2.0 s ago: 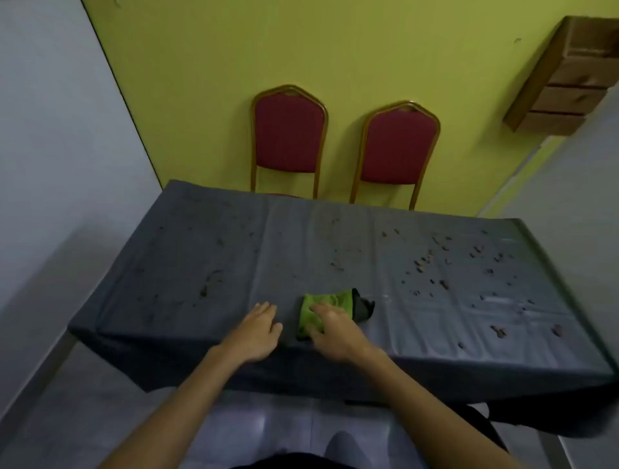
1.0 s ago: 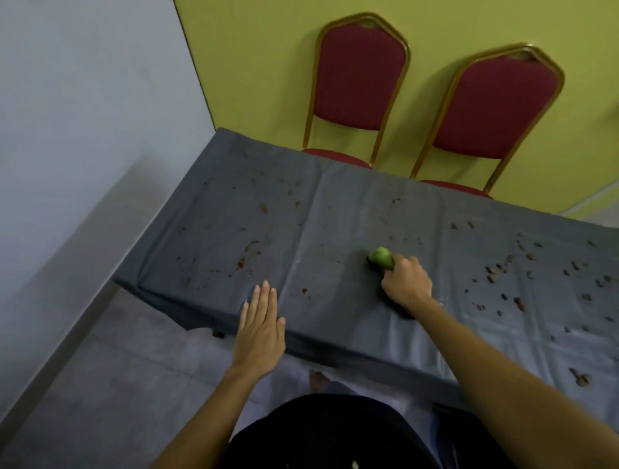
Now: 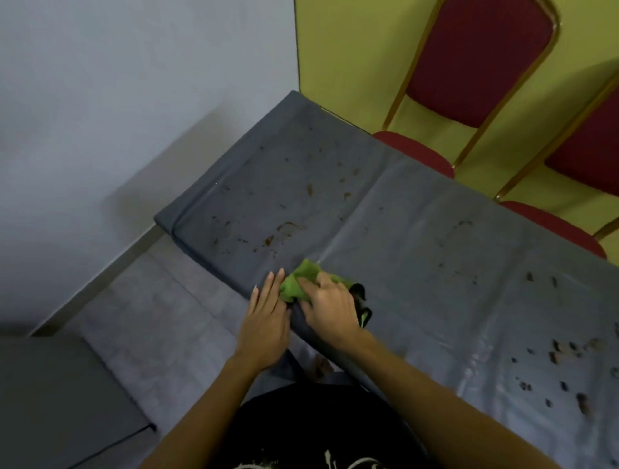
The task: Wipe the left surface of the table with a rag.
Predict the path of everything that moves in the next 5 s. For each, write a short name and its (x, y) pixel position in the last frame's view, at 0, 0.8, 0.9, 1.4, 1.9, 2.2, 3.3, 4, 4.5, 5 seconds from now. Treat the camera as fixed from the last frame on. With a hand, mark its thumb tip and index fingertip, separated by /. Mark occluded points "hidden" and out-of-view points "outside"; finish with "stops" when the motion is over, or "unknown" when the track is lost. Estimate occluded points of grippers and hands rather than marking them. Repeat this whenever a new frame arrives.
green and black rag: (317, 285) (306, 289) (314, 272) (320, 270) (387, 257) (326, 285) (296, 211) (263, 237) (249, 232) (262, 211)
left hand: (289, 308)/(288, 279) (279, 314)/(276, 284) (282, 312)/(276, 282) (281, 314)/(275, 286) (284, 315)/(276, 286) (284, 318)/(277, 291) (234, 304)/(230, 263) (235, 305)/(229, 262) (208, 280)/(201, 244) (190, 261)/(185, 228)
right hand: (302, 296)/(298, 278) (296, 310)/(296, 287) (318, 293)/(315, 269) (315, 279)/(318, 266) (383, 268)/(387, 253) (322, 302)/(326, 272) (300, 221)/(295, 202) (261, 250)/(255, 228) (255, 242)/(254, 223) (269, 213)/(267, 198)

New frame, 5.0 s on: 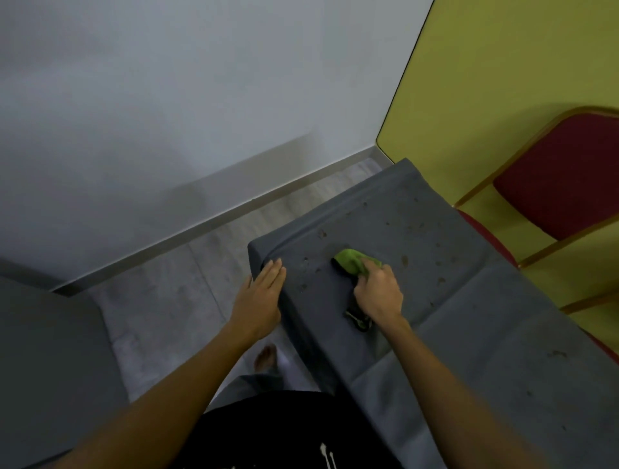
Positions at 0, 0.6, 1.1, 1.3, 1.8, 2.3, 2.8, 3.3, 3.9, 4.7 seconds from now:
green and black rag: (356, 270) (354, 248) (328, 254) (344, 243) (337, 248) (312, 250) (304, 239) (333, 228) (346, 230) (356, 278)
left hand: (275, 297)/(280, 262) (269, 285)/(278, 254) (256, 287)/(272, 265) (256, 288)/(272, 257) (263, 285)/(272, 253) (259, 298)/(269, 269) (277, 281)/(282, 253) (309, 269)/(314, 240) (306, 268)/(311, 246) (292, 278)/(304, 250)
right hand: (364, 276)/(364, 258) (366, 253)/(369, 240) (339, 265)/(329, 245) (357, 248)/(351, 232) (346, 256)/(336, 238) (317, 261)/(304, 245) (306, 244)/(297, 232) (319, 239)/(312, 231) (331, 242)/(328, 229) (362, 301)/(355, 276)

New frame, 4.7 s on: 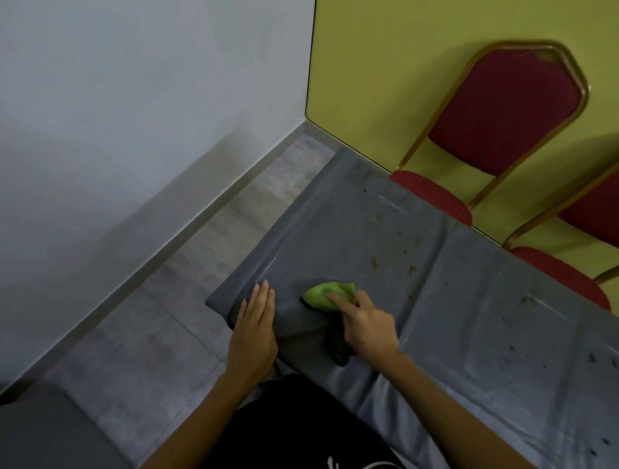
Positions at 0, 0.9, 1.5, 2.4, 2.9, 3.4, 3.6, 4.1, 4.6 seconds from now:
green and black rag: (331, 301) (362, 283) (346, 290) (345, 280) (366, 267) (345, 265) (391, 247) (343, 256) (347, 246)
left hand: (265, 324)/(268, 290) (272, 317)/(270, 292) (270, 318)/(269, 293) (284, 310)/(274, 285) (291, 297)/(284, 273) (297, 282)/(292, 254) (298, 281)/(292, 252) (297, 284)/(290, 258) (303, 278)/(303, 245)
right hand: (344, 323)/(330, 299) (371, 297)/(364, 278) (358, 303)/(346, 285) (348, 293)/(344, 275) (378, 276)/(373, 259) (353, 273)/(337, 254) (404, 255)/(390, 237) (349, 265)/(339, 249) (335, 256)/(339, 239)

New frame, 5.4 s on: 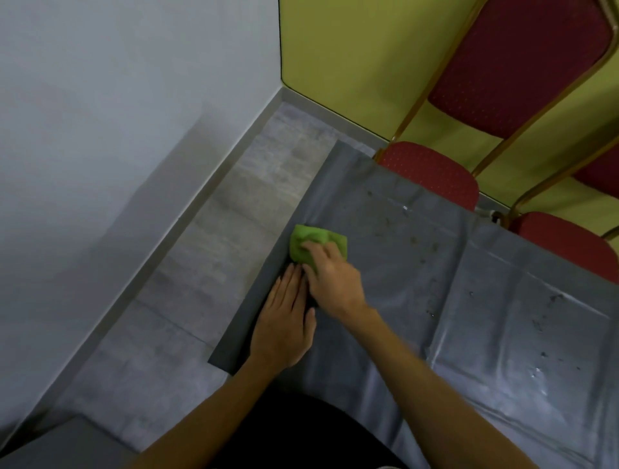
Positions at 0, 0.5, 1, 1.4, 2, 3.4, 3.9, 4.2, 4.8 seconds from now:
green and black rag: (316, 247) (375, 206) (362, 247) (357, 272) (402, 279) (399, 298) (393, 281) (399, 296) (402, 276)
left hand: (310, 307)/(301, 273) (311, 306)/(302, 270) (312, 306)/(302, 271) (310, 309)/(301, 274) (311, 308)/(302, 274) (313, 310)/(303, 275) (313, 310)/(302, 276) (317, 305)/(312, 275) (343, 273)/(340, 240)
right hand: (306, 265)/(306, 243) (376, 220)/(379, 202) (374, 262)/(361, 244) (345, 300)/(347, 270) (392, 299)/(395, 276) (399, 322)/(391, 296) (386, 293)/(384, 275) (390, 312)/(398, 292) (412, 292)/(408, 270)

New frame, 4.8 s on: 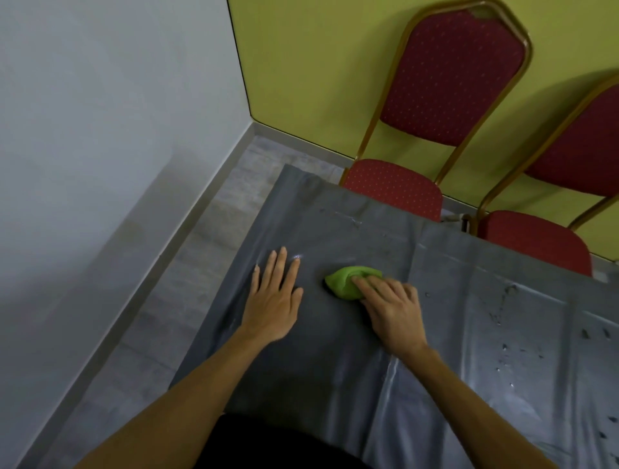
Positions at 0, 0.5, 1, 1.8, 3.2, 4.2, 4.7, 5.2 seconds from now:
green and black rag: (353, 283) (350, 242) (321, 208) (326, 194) (305, 209) (377, 200) (384, 206) (397, 218)
left hand: (298, 288)/(292, 256) (299, 289)/(293, 256) (302, 291)/(292, 257) (295, 304)/(278, 270) stops
right hand: (365, 298)/(358, 277) (359, 262)/(355, 240) (318, 225)/(326, 213) (340, 197)/(335, 187) (311, 222)/(311, 207) (386, 205)/(386, 189) (394, 214)/(397, 197) (406, 229)/(409, 213)

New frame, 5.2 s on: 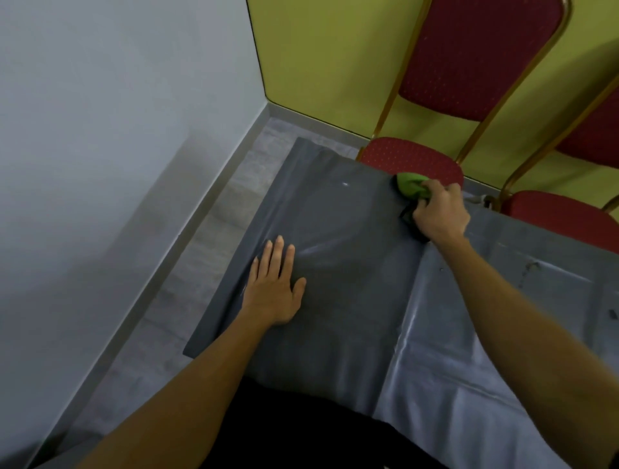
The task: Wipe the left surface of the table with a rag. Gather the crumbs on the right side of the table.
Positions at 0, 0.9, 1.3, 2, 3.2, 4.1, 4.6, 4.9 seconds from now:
green and black rag: (413, 191) (378, 242) (442, 212) (422, 238) (424, 299) (400, 408) (540, 414) (510, 425)
left hand: (303, 277)/(288, 243) (304, 277)/(289, 243) (304, 276)/(289, 243) (354, 303)/(352, 267) (328, 343)/(325, 305) (325, 409)/(323, 364) (385, 412)/(369, 371) (486, 440)/(463, 394)
right hand: (423, 202)/(427, 186) (385, 259)/(387, 240) (444, 228)/(454, 218) (436, 252)/(435, 236) (418, 318)/(428, 302) (403, 435)/(405, 402) (543, 439)/(549, 416) (523, 452)/(513, 421)

